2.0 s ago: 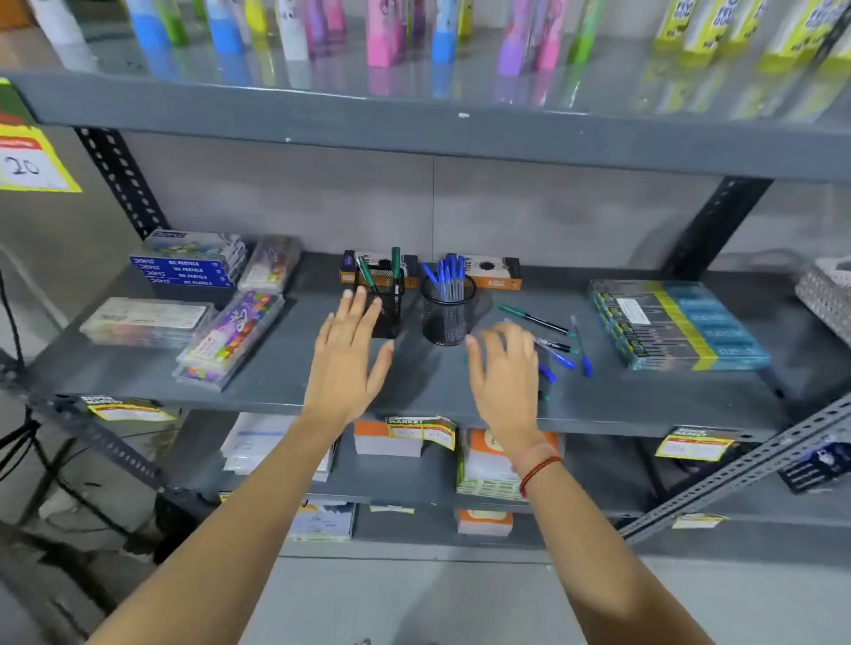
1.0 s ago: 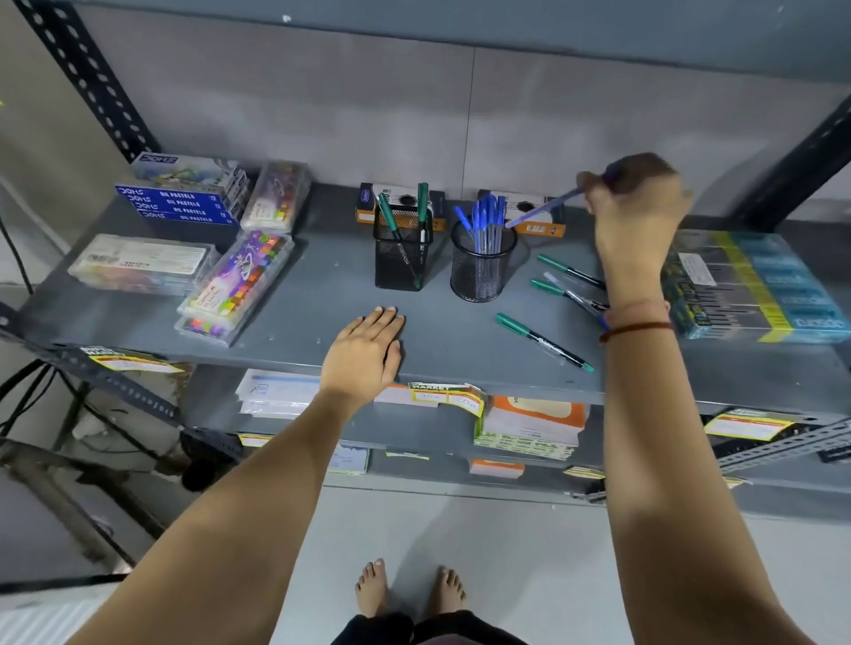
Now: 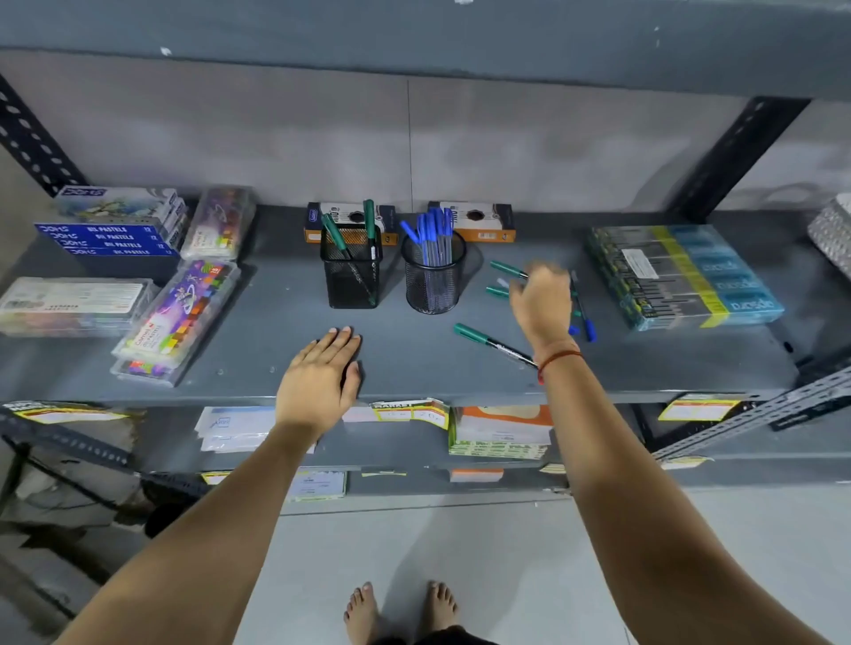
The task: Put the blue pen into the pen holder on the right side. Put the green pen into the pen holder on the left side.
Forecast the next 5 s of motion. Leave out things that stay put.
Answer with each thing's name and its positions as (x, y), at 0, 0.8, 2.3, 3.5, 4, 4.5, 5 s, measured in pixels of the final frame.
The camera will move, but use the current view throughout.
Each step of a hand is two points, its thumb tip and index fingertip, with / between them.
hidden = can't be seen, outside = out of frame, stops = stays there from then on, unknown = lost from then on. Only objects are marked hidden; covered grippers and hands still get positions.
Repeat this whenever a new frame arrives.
blue ballpoint pen: (565, 321) (554, 217) hidden hidden hidden hidden hidden
blue ballpoint pen: (581, 307) hidden (583, 308) (431, 241) hidden hidden hidden
green-capped pen: (500, 346) (500, 346) (500, 346) (500, 346) (470, 331) (406, 252) (364, 231)
right hand: (522, 279)/(530, 277) (566, 197)/(572, 192) (587, 331)/(597, 337) (435, 221)/(428, 214) (465, 335)/(471, 330) (406, 219)/(406, 178) (373, 209)/(370, 195)

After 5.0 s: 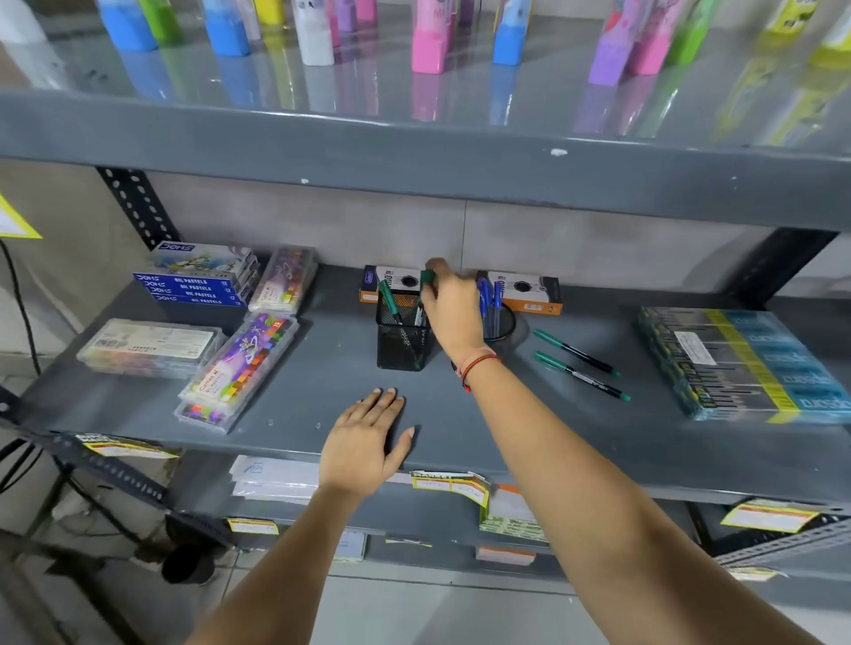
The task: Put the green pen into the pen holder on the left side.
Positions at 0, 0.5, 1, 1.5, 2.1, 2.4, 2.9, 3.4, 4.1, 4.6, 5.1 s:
green-capped pen: (582, 376) (582, 376) (579, 390) (547, 289) (427, 299) (428, 305) hidden hidden hidden hidden hidden
green-capped pen: (577, 352) (577, 352) (577, 352) (577, 352) (577, 352) (577, 352) (582, 354) (557, 350) (429, 283) (421, 297) (415, 302)
right hand: (432, 282)/(429, 269) (484, 284)/(480, 279) (555, 376)/(556, 364) (555, 251)/(562, 229) (431, 280)/(436, 267) (433, 282)/(437, 262) (543, 355)/(551, 338) (552, 353)/(560, 344) (428, 253)/(436, 235) (432, 274)/(432, 269) (421, 292)/(427, 288)

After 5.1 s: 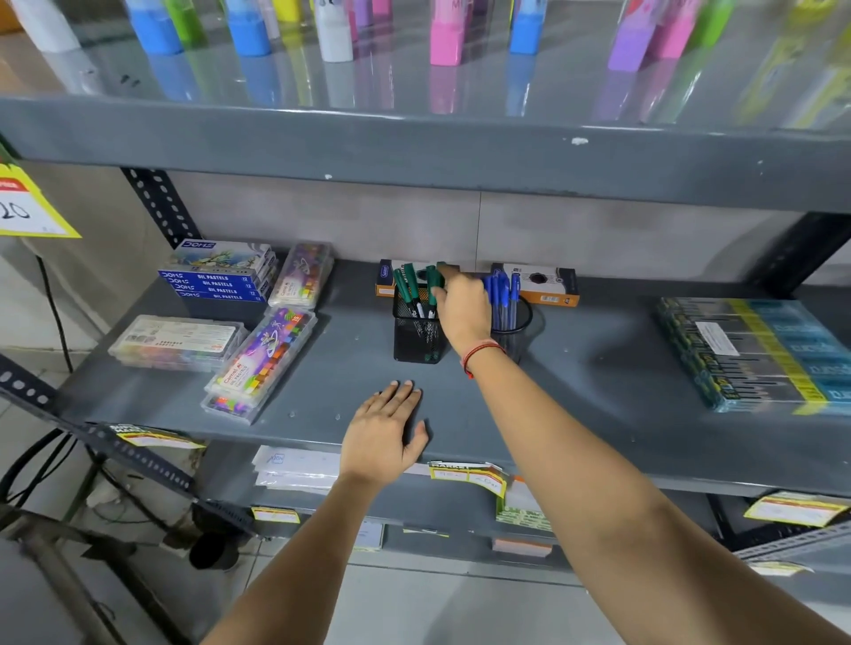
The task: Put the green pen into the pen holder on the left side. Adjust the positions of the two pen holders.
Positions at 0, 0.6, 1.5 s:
square black mesh pen holder: (419, 331) (422, 325) (410, 376)
round black mesh pen holder: (508, 330) (499, 329) (516, 380)
left hand: (421, 420)/(416, 390) (454, 343)/(384, 304) (442, 389)/(400, 372)
right hand: (437, 286)/(443, 281) (471, 331)/(532, 293) (482, 386)/(528, 347)

